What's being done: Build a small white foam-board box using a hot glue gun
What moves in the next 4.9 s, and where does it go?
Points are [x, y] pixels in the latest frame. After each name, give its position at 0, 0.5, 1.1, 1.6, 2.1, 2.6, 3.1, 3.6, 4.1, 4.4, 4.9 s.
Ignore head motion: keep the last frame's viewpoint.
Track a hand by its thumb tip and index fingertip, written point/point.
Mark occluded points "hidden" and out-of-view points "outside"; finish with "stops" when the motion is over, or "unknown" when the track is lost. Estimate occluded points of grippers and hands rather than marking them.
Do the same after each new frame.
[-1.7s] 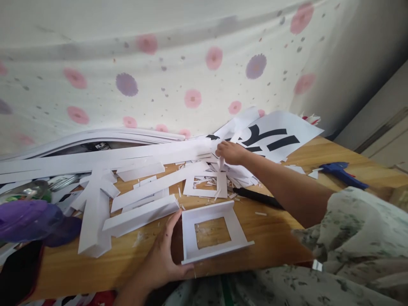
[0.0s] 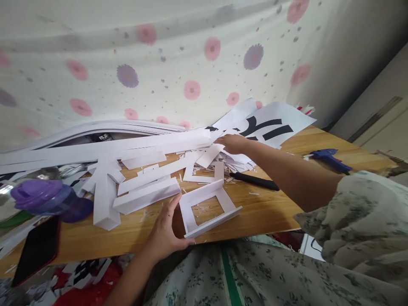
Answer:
small white foam-board box with square opening: [208, 210] [207, 208] [210, 212] [222, 210] [229, 213] stops
long white foam-board strip: [210, 155] [209, 149] [296, 213] [287, 232] [285, 233] [270, 221] [268, 221] [276, 228] stops
black utility knife: [255, 180] [255, 180] [255, 180] [255, 180] [255, 180] [255, 180] [255, 180] [255, 180] [258, 173] [284, 166] [306, 168]
left hand: [190, 236]/[180, 194] [189, 238]/[177, 195] [191, 240]/[180, 195] [201, 238]/[195, 193] [200, 234]/[191, 189] [227, 190]/[246, 187] [223, 195]/[253, 195] stops
right hand: [226, 147]/[214, 143] [220, 140]/[215, 142] [268, 171]/[250, 143] [279, 224]/[258, 195] [282, 227]/[257, 196] [285, 233]/[257, 200] [277, 234]/[255, 202] [310, 169]/[304, 168] [262, 186]/[246, 173] [302, 173]/[283, 167] [310, 187]/[313, 173]

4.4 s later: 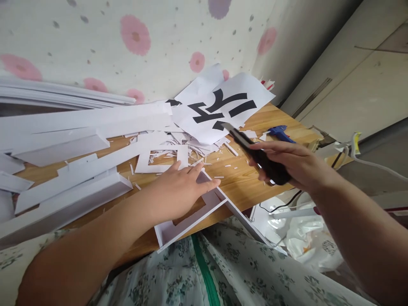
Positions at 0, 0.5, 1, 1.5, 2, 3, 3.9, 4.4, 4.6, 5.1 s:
small white foam-board box with square opening: [189, 214] [189, 214] [189, 214] [189, 214] [189, 214] [189, 214] [189, 214] [186, 202] [182, 168] [175, 153]
long white foam-board strip: [239, 214] [240, 215] [239, 215] [238, 214] [239, 215] [240, 213] [237, 181] [119, 164] [126, 152] [193, 158]
black utility knife: [258, 156] [312, 167] [291, 140] [258, 151] [261, 156] [263, 167] [392, 183] [225, 208] [214, 175] [271, 147]
left hand: [182, 188]/[218, 182] [184, 188]/[219, 182] [189, 188]/[219, 182] [190, 189]/[219, 182] [191, 188]/[214, 184] [209, 179]/[207, 191] [160, 149]/[159, 160] outside/[5, 216] outside [117, 210]/[124, 208]
right hand: [266, 154]/[248, 147] [276, 172]/[280, 156] [261, 155]/[266, 137] [241, 140]/[253, 149] [244, 147]/[255, 152] [253, 159]/[256, 164] [325, 180]/[337, 167] [212, 198]/[219, 206] [206, 169]/[208, 176] [251, 145]/[251, 137]

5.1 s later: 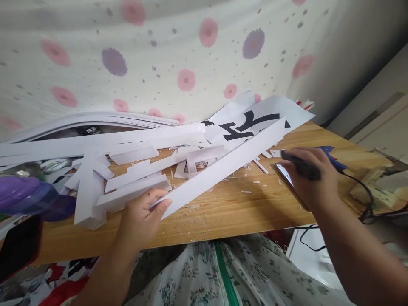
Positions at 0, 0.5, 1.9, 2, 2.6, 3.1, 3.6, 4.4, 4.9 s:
long white foam-board strip: [223, 168] [249, 190] [241, 185] [242, 185] [247, 188] [238, 186] [245, 187] stops
black utility knife: [301, 166] [333, 244] [242, 223] [241, 222] [245, 222] [247, 224] [240, 225] [232, 218] [230, 217]
left hand: [167, 198]/[169, 198] [214, 202]/[216, 204] [212, 207]/[213, 206] [212, 207]/[213, 207] [215, 214]/[218, 211] [206, 210]/[208, 207] [210, 210]/[212, 207] [209, 210]/[211, 210] [210, 212]/[211, 212]
right hand: [279, 162]/[280, 156] [332, 264]/[308, 237] [254, 235]/[238, 205] [254, 235]/[237, 204] [253, 234]/[242, 205] [255, 237]/[244, 204] [254, 241]/[234, 208] [256, 245]/[226, 211] [253, 245]/[225, 211]

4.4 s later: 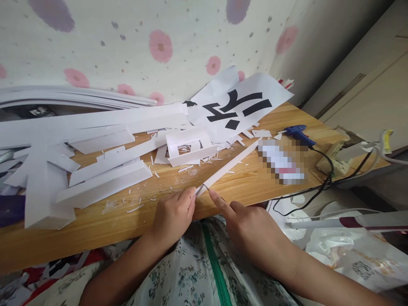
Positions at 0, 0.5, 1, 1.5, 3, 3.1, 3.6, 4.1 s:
small white foam-board box with square opening: [190, 147] [190, 147] [190, 147] [190, 147] [191, 145] [191, 146] [162, 169] [162, 201]
black utility knife: [215, 198] [214, 197] [213, 197] [211, 196] [210, 147] stops
short white foam-board piece: hidden hidden hidden [197, 193] [231, 182] [226, 199] [211, 164] [211, 170]
left hand: [193, 193]/[195, 192] [194, 195]/[195, 195] [194, 195]/[195, 195] [193, 194]/[195, 195] [183, 160]/[184, 155] [181, 157]/[183, 156] [140, 195]/[139, 197] [155, 225]/[158, 233]
right hand: [238, 220]/[210, 192] [235, 220]/[209, 192] [232, 217]/[209, 193] [229, 216]/[208, 193] [237, 182]/[240, 190] [237, 189]/[240, 197] [219, 163]/[216, 165] [218, 169]/[216, 165]

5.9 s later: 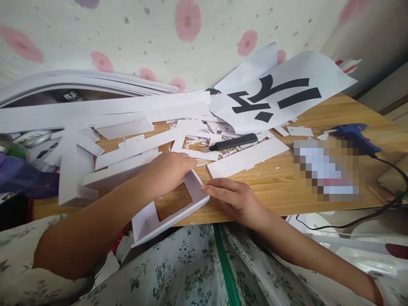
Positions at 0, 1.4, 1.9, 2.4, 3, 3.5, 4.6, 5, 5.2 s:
small white foam-board box with square opening: hidden [169, 194] [182, 189] [178, 189] [169, 194] stops
short white foam-board piece: [196, 179] [206, 194] [207, 191] [206, 190] [204, 190] [200, 189] stops
right hand: [216, 195]/[199, 192] [213, 205]/[210, 211] [207, 208]/[203, 214] [206, 195]/[194, 190] [208, 198]/[188, 189] [206, 169]/[194, 179] [210, 177]/[206, 185] stops

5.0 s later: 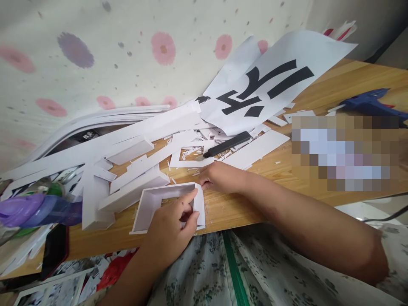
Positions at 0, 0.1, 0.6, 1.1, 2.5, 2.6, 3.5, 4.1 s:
black utility knife: [227, 144] [227, 144] [227, 144] [227, 144] [227, 144] [227, 144] [217, 178] [230, 199]
short white foam-board piece: [194, 199] [195, 199] [195, 198] [195, 198] [197, 200] [197, 199] [191, 191] [189, 192]
left hand: [192, 210]/[197, 190] [192, 211]/[197, 192] [193, 212]/[199, 198] [193, 209]/[198, 201] [194, 210]/[202, 195] [193, 210]/[201, 195] [187, 197]/[179, 204] [207, 209]/[192, 173]
right hand: [205, 186]/[206, 193] [206, 185]/[205, 193] [205, 186]/[206, 193] [203, 185]/[207, 193] [206, 188]/[209, 193] [205, 189]/[208, 193] [196, 178]/[198, 167] [224, 197]/[229, 201]

